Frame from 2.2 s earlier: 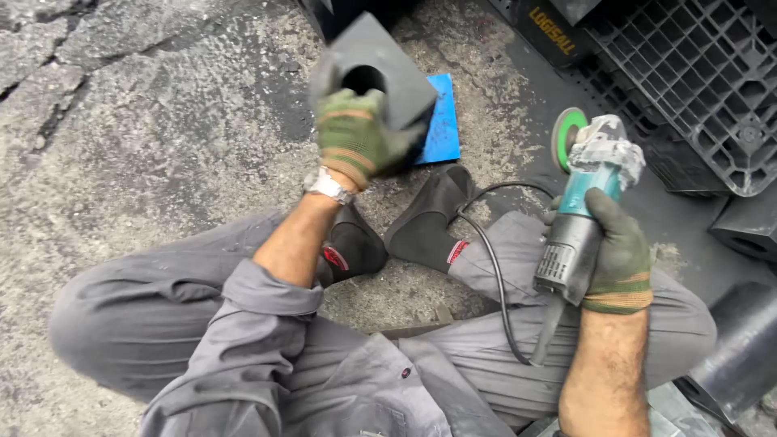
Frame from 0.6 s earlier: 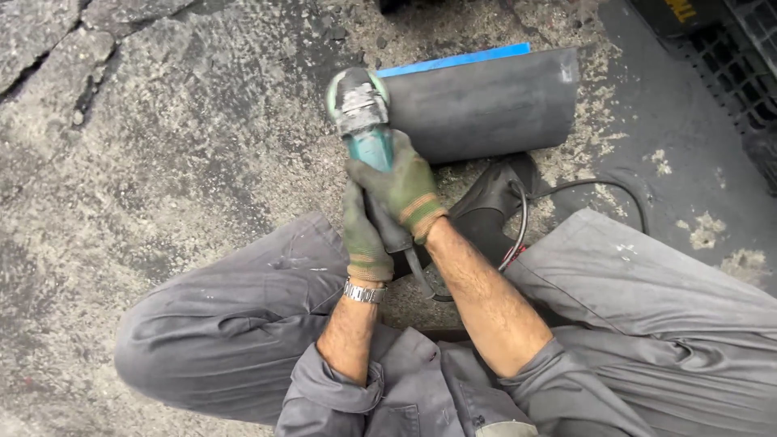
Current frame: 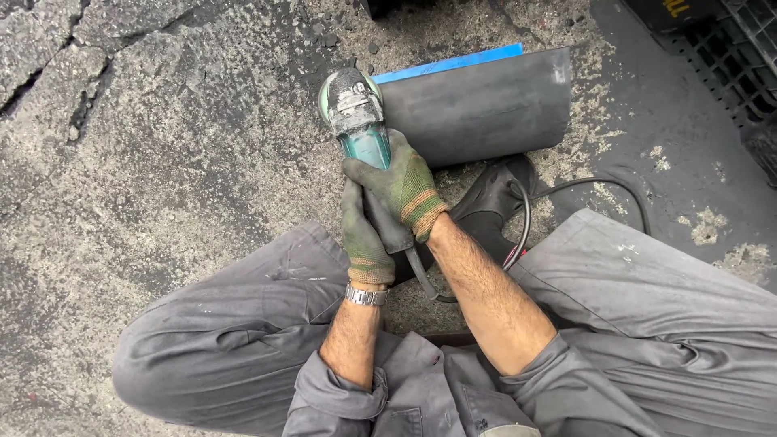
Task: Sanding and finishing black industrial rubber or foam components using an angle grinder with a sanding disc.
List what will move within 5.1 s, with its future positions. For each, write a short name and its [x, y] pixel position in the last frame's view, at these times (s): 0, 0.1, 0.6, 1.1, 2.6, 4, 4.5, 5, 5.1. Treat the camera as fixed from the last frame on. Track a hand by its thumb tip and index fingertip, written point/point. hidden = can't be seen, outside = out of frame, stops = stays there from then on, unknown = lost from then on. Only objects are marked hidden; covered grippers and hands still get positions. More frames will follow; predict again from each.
teal angle grinder with green sanding disc: [365, 148] [366, 146] [457, 132] [376, 152] [473, 123] [550, 119] [681, 152] [726, 240] [711, 228]
black D-shaped rubber block with bore: [470, 109] [470, 109] [470, 109] [470, 109] [470, 109] [470, 109] [470, 109] [446, 105] [445, 99]
left hand: [348, 188]/[363, 166] [349, 188]/[364, 164] [444, 181]/[441, 158] [371, 186]/[387, 176] [467, 162]/[473, 155] [525, 158]/[531, 145] [617, 188]/[621, 159] [379, 107]/[367, 117] [382, 95]/[355, 111]
right hand: [347, 164]/[377, 139] [348, 165]/[377, 142] [441, 137]/[451, 125] [360, 162]/[380, 141] [461, 131]/[470, 119] [547, 122]/[549, 118] [692, 147]/[662, 142] [749, 244]/[712, 215] [727, 230]/[685, 210]

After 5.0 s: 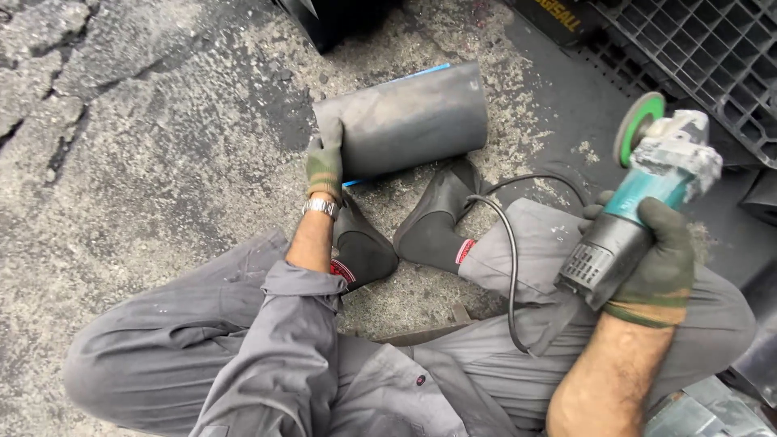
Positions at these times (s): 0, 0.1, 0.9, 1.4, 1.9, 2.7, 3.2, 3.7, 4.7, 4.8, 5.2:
teal angle grinder with green sanding disc: [637, 204] [624, 196] [577, 195] [564, 190] [546, 193] [460, 219] [385, 238] [382, 239] [407, 212] [400, 219] [455, 182]
black D-shaped rubber block with bore: [403, 120] [402, 116] [396, 102] [388, 88] [373, 110] [396, 99] [407, 91] [408, 91] [412, 89] [408, 90] [395, 101]
left hand: [337, 122]/[330, 135] [339, 111]/[318, 130] [311, 104]/[334, 110] [329, 122]/[334, 123] [289, 124]/[295, 122] [315, 92]/[334, 101] [312, 91]/[337, 102] [310, 94]/[325, 96] [314, 96]/[331, 107] [311, 96]/[333, 105] [297, 101]/[314, 102]
right hand: [653, 204]/[625, 185] [634, 194]/[603, 184] [583, 194]/[561, 191] [565, 187]/[550, 186] [542, 190]/[535, 190] [443, 242]/[459, 209] [366, 261]/[389, 219] [367, 262]/[387, 221] [388, 231]/[407, 203] [381, 240]/[403, 210] [437, 195]/[455, 178]

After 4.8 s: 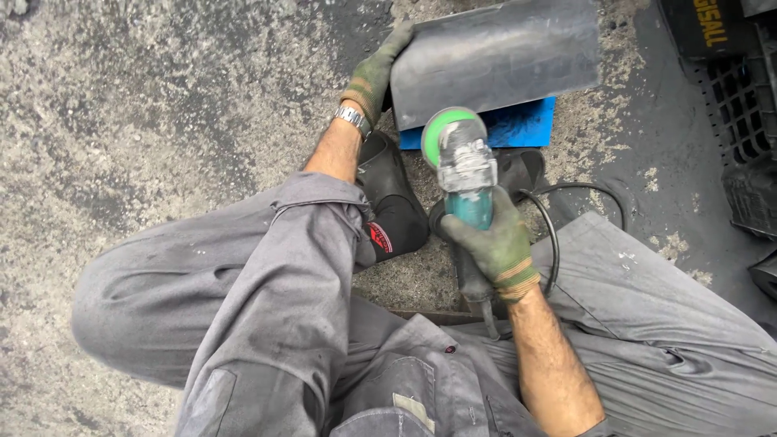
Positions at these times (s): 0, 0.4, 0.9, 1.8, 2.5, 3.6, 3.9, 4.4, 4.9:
teal angle grinder with green sanding disc: [469, 204] [537, 183] [506, 195] [594, 174] [747, 296] [705, 290] [707, 279] [743, 292] [729, 275]
black D-shaped rubber block with bore: [493, 59] [479, 65] [479, 63] [471, 66] [475, 58] [409, 68] [408, 40] [609, 55] [604, 58]
left hand: [407, 30]/[413, 47] [393, 30]/[396, 36] [392, 30]/[395, 52] [389, 34]/[398, 50] [553, 104]/[585, 69] [438, 85]/[405, 32] [444, 52]/[396, 6] [637, 53]/outside [613, 57]/[631, 36]
right hand: [444, 222]/[471, 195] [518, 191]/[535, 178] [483, 206]/[502, 184] [579, 174]/[593, 165] [768, 311]/[726, 276] [710, 303]/[691, 263] [708, 287]/[691, 255] [756, 303]/[722, 265] [746, 285]/[706, 248]

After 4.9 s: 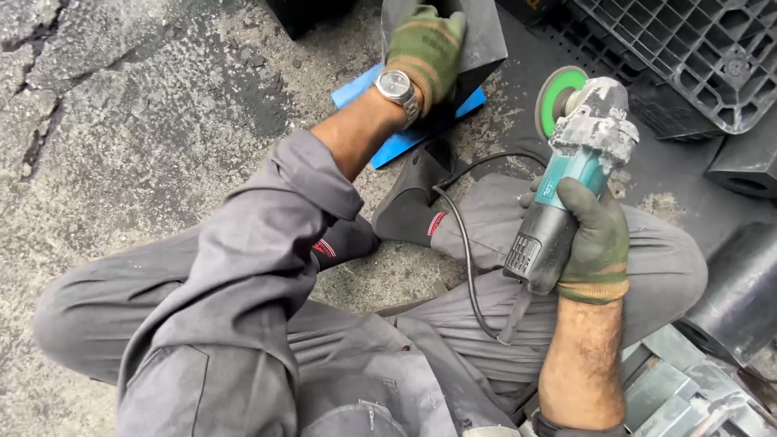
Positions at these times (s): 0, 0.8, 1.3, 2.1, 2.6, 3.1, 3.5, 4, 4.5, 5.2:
teal angle grinder with green sanding disc: [568, 182] [555, 189] [549, 189] [516, 153] [502, 150] [472, 156] [467, 155] [496, 151] [482, 153] [410, 148]
black D-shaped rubber block with bore: [443, 49] [369, 66] [412, 54] [398, 62] stops
left hand: [447, 45]/[450, 25] [386, 105]/[368, 63] [415, 108]/[410, 68] [443, 127]/[421, 108] [504, 206]/[485, 201] [466, 202]/[471, 179] [459, 193]/[466, 165] [481, 196]/[485, 181] [471, 201]/[475, 188] [412, 192]/[430, 175]
right hand: [568, 184]/[555, 168] [552, 194]/[544, 177] [544, 198]/[539, 175] [510, 168]/[508, 142] [490, 160]/[492, 142] [461, 174]/[478, 146] [458, 174]/[479, 143] [484, 163]/[495, 139] [470, 168]/[479, 149] [407, 171]/[427, 129]

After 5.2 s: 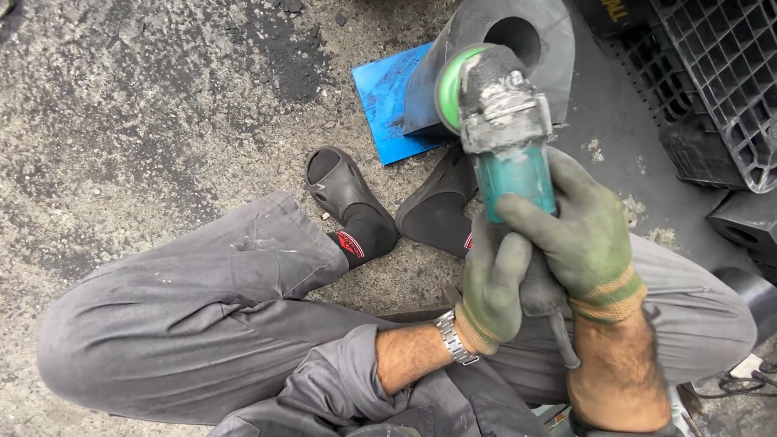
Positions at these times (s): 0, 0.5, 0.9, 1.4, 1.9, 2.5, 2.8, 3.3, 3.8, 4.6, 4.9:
teal angle grinder with green sanding disc: [514, 178] [519, 160] [518, 160] [543, 187] [523, 187] [525, 190] [558, 207] [597, 209] [638, 228] [624, 237] [604, 220]
black D-shaped rubber block with bore: [495, 63] [495, 63] [495, 63] [495, 63] [495, 63] [495, 63] [495, 63] [495, 63] [495, 63] [494, 81] [498, 82]
left hand: [525, 237]/[527, 212] [518, 221]/[516, 193] [516, 217]/[513, 194] [543, 249]/[536, 223] [533, 248]/[532, 229] [530, 254]/[536, 219] [549, 266]/[546, 230] [589, 267]/[573, 241] [597, 284]/[594, 243] [463, 154]/[501, 108] [485, 86]/[488, 32]
right hand: [506, 204]/[527, 156] [511, 196]/[518, 158] [512, 178]/[528, 139] [536, 209]/[550, 168] [515, 210]/[528, 174] [518, 215]/[532, 166] [550, 230]/[560, 190] [595, 225]/[599, 194] [638, 241]/[638, 220] [612, 259]/[608, 230] [581, 243]/[599, 207]

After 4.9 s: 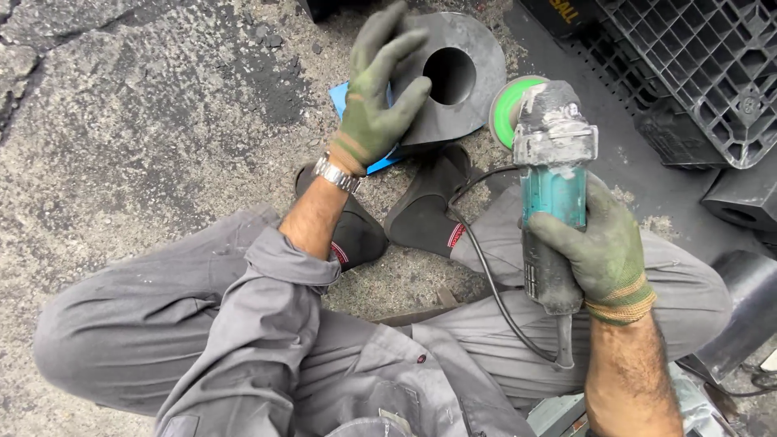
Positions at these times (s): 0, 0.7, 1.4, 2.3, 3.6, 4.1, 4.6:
teal angle grinder with green sanding disc: [554, 197] [526, 203] [507, 220] [504, 203] [508, 201] [516, 185] [490, 170]
left hand: [427, 84]/[420, 35] [395, 55]/[387, 18] [400, 49]/[388, 16] [396, 49]/[397, 21] [387, 44]/[390, 13] [386, 46]/[387, 14] [378, 40]/[381, 13]
right hand: [534, 221]/[549, 185] [505, 228]/[523, 198] [492, 252]/[507, 209] [488, 230]/[500, 191] [495, 232]/[505, 187] [498, 210]/[510, 168] [473, 200]/[487, 150]

